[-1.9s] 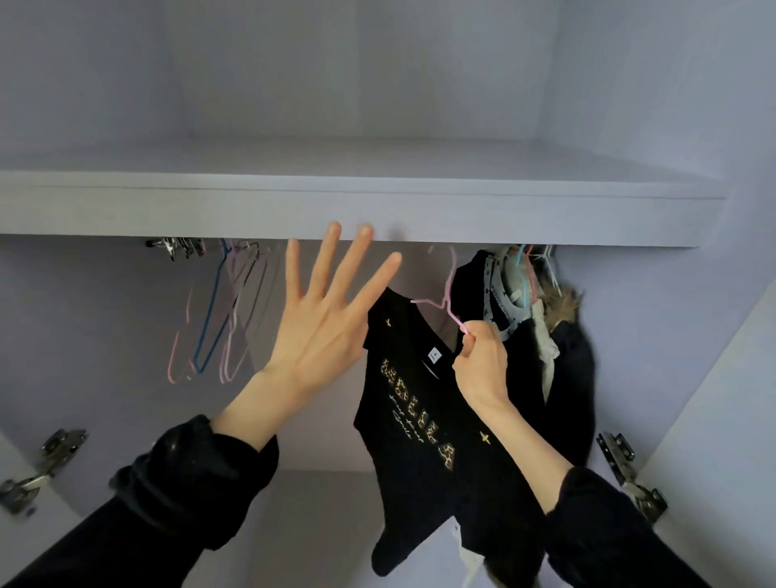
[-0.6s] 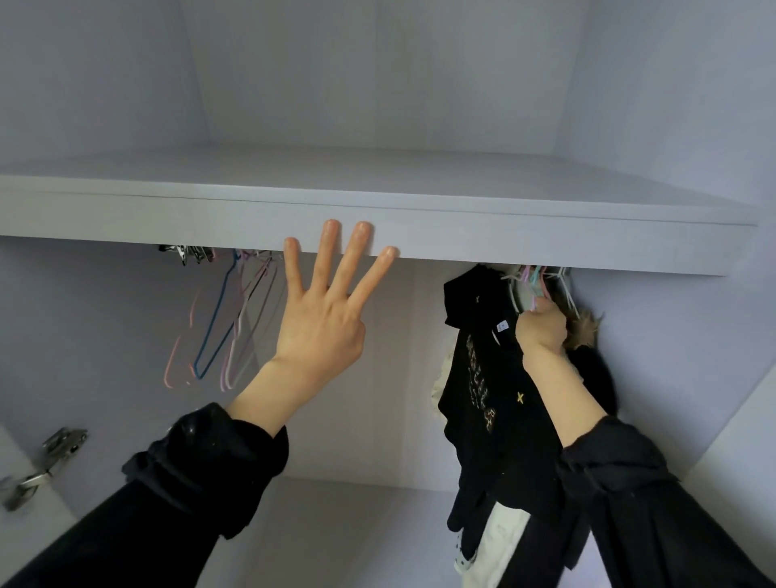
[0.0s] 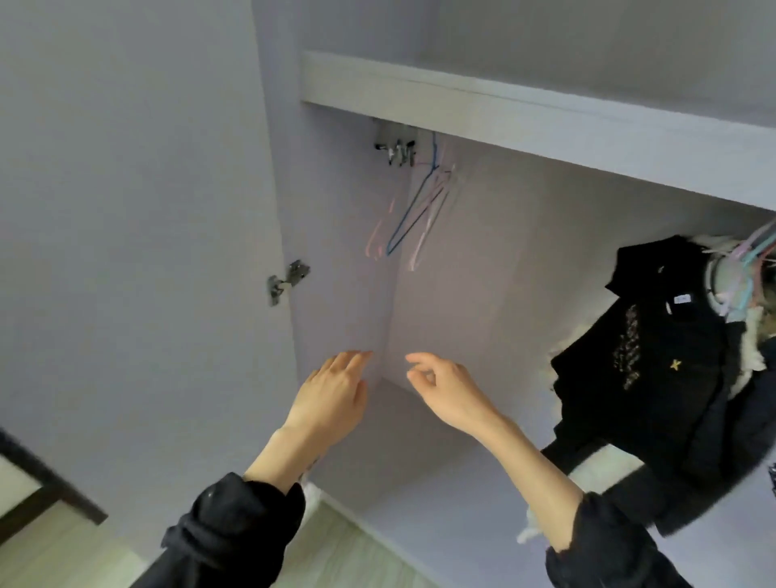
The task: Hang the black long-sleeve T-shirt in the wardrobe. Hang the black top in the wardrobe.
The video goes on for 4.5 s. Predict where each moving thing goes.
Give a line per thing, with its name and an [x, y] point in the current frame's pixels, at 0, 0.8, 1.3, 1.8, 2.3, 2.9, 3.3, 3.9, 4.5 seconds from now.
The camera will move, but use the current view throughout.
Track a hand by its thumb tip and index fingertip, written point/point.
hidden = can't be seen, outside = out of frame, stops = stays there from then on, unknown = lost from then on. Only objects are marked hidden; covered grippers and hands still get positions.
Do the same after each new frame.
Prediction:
right hand: [408, 369]/[402, 356] outside unknown

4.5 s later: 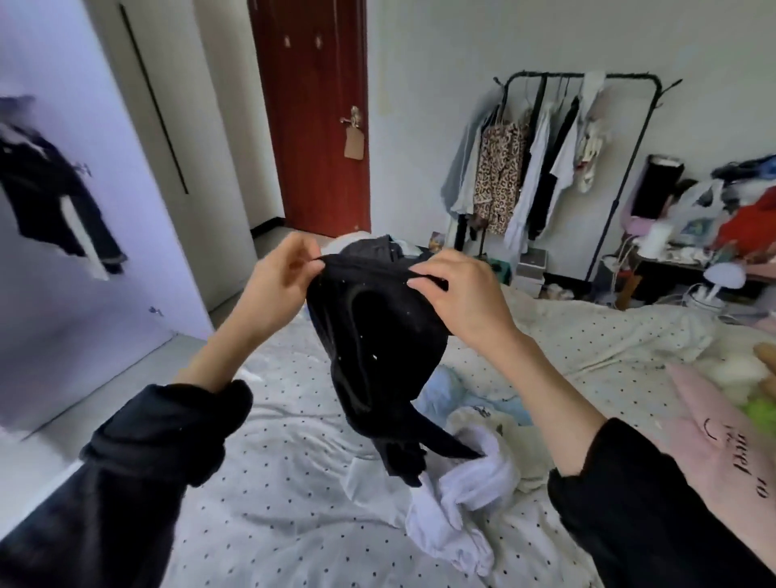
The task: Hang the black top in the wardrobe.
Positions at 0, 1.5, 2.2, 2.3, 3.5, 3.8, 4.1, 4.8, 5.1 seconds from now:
plain black top: [376, 352] outside outside outside outside outside outside outside outside
left hand: [319, 261]/[318, 261] outside outside outside outside outside outside outside outside
right hand: [409, 275]/[407, 266] outside outside outside outside outside outside outside outside

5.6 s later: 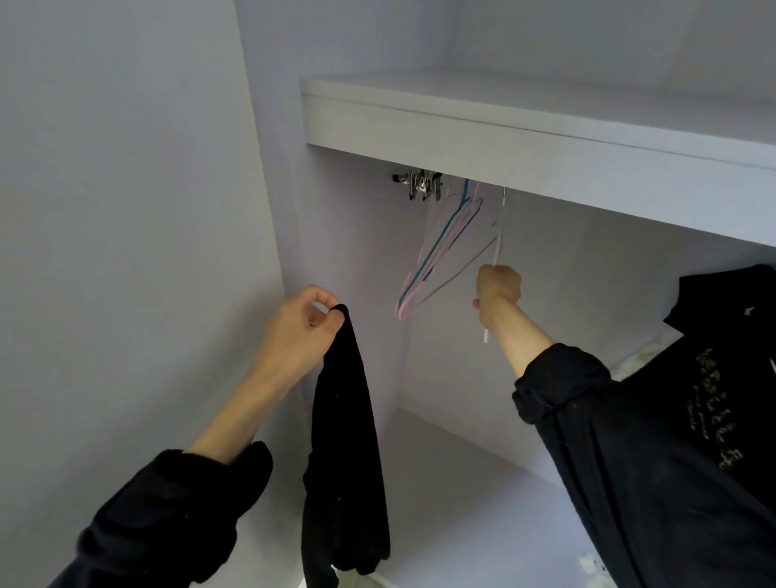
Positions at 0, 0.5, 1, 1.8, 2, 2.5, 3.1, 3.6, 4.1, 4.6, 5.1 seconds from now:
plain black top: [346, 455] [396, 467] [439, 512] [449, 489] [469, 479] [480, 498] [475, 478] [493, 486] [509, 482] [516, 506] [563, 538]
white hanger: [496, 261] [560, 334] [627, 499] [626, 479] [600, 472] [612, 466] [628, 389] [552, 383] [561, 377] [638, 425] [714, 450]
left hand: [339, 308]/[341, 310] [390, 333]/[395, 345] [439, 368]/[441, 378] [467, 347]/[471, 373] [531, 347]/[511, 364] [556, 377]/[556, 373] [530, 322]/[532, 309] [462, 333]/[469, 327] [470, 336]/[478, 337] [540, 366]/[548, 359] [460, 379]/[465, 365]
right hand: [487, 272]/[480, 275] [547, 325]/[551, 358] [618, 422]/[608, 441] [618, 414]/[606, 441] [561, 407]/[554, 425] [589, 383]/[567, 403] [544, 499]/[547, 470] [674, 462]/[677, 454] [666, 430]/[674, 425] [581, 370]/[567, 365] [664, 363]/[639, 383]

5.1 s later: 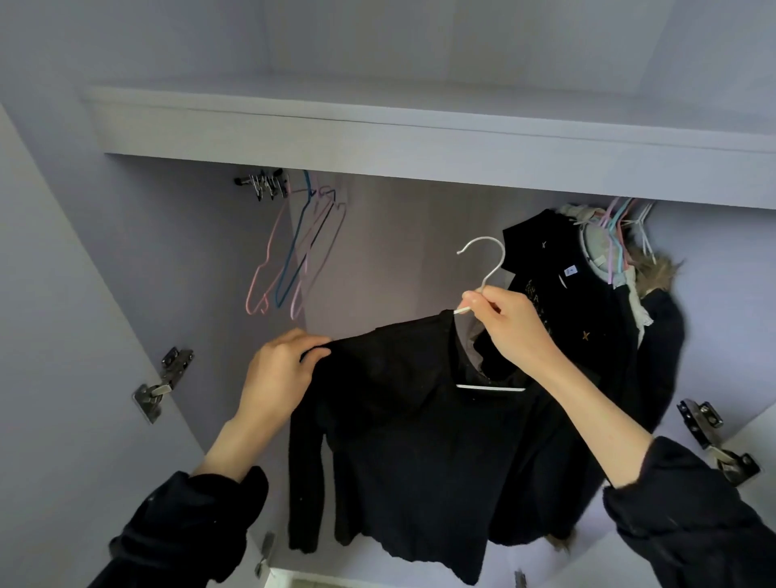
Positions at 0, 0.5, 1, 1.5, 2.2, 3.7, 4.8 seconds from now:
plain black top: [424, 449] [427, 434] [451, 448] [457, 467] [505, 464] [543, 354] [485, 586]
white hanger: [483, 337] [507, 338] [489, 340] [494, 350] [521, 346] [582, 243] hidden
left hand: [324, 350]/[328, 338] [273, 328]/[287, 322] [343, 333]/[346, 335] [374, 348]/[377, 347] [441, 295]/[471, 268] [420, 244]/[477, 174] outside
right hand: [463, 291]/[453, 311] [510, 301]/[501, 321] [483, 304]/[478, 324] [484, 320]/[478, 329] [533, 342]/[520, 330] [595, 254]/[595, 224] outside

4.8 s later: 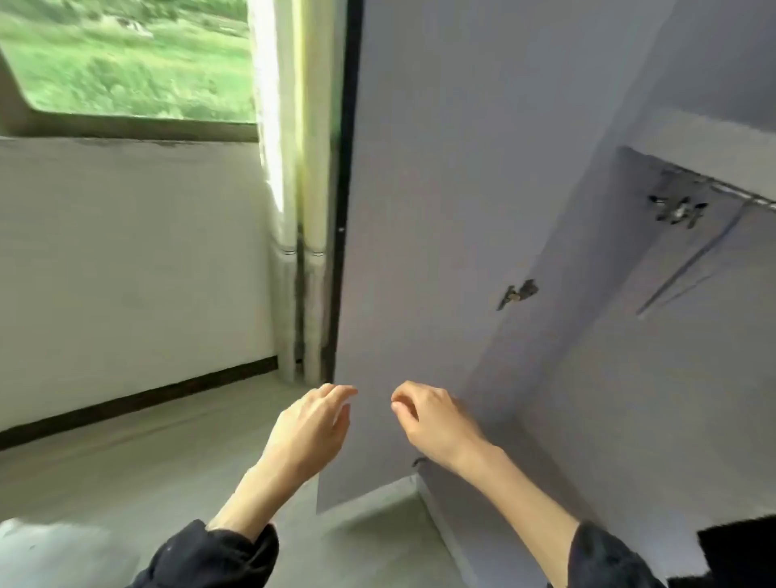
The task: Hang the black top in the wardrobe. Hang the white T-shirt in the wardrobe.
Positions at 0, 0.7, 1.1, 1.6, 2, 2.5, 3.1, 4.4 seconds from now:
left hand: [347, 399]/[358, 379] outside outside unknown
right hand: [392, 398]/[389, 399] outside outside outside unknown

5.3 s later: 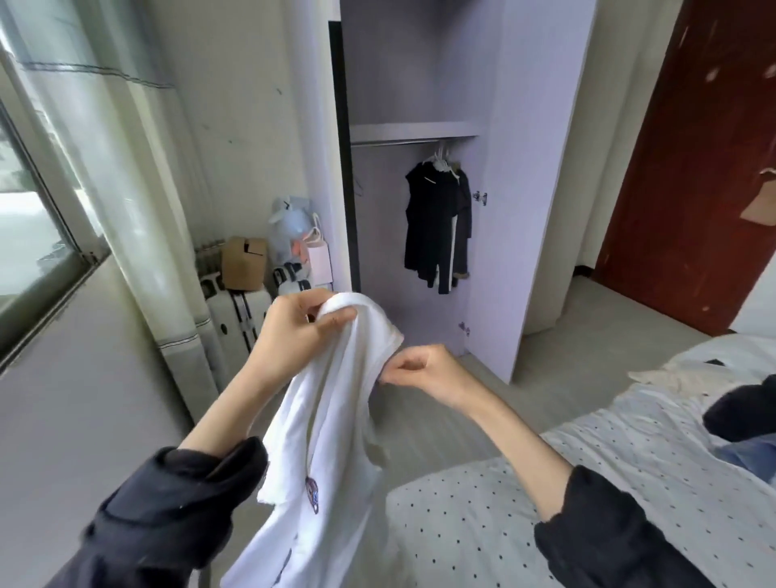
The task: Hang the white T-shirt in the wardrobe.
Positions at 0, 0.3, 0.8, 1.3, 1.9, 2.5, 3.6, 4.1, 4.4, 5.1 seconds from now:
white T-shirt with cartoon print: [325, 436] [313, 339] [347, 300] [386, 286] [434, 251] [434, 226] [390, 225] [368, 211] [368, 211] [387, 217]
pink hanger: hidden hidden hidden hidden hidden [357, 177] [357, 177] [357, 177] [358, 180] [404, 208]
left hand: [355, 308]/[349, 320] [315, 238]/[314, 245] [337, 238]/[336, 240] [391, 234]/[388, 241] [435, 195]/[439, 200] [413, 182]/[413, 187] [364, 200]/[363, 197] [349, 190]/[351, 188] [348, 191]/[349, 190] [371, 198]/[372, 196]
right hand: [385, 377]/[384, 377] [335, 293]/[330, 280] [359, 243]/[359, 242] [395, 238]/[392, 238] [441, 219]/[447, 222] [462, 212]/[458, 214] [394, 208]/[396, 212] [356, 178]/[354, 181] [360, 179]/[356, 181] [398, 193]/[396, 198]

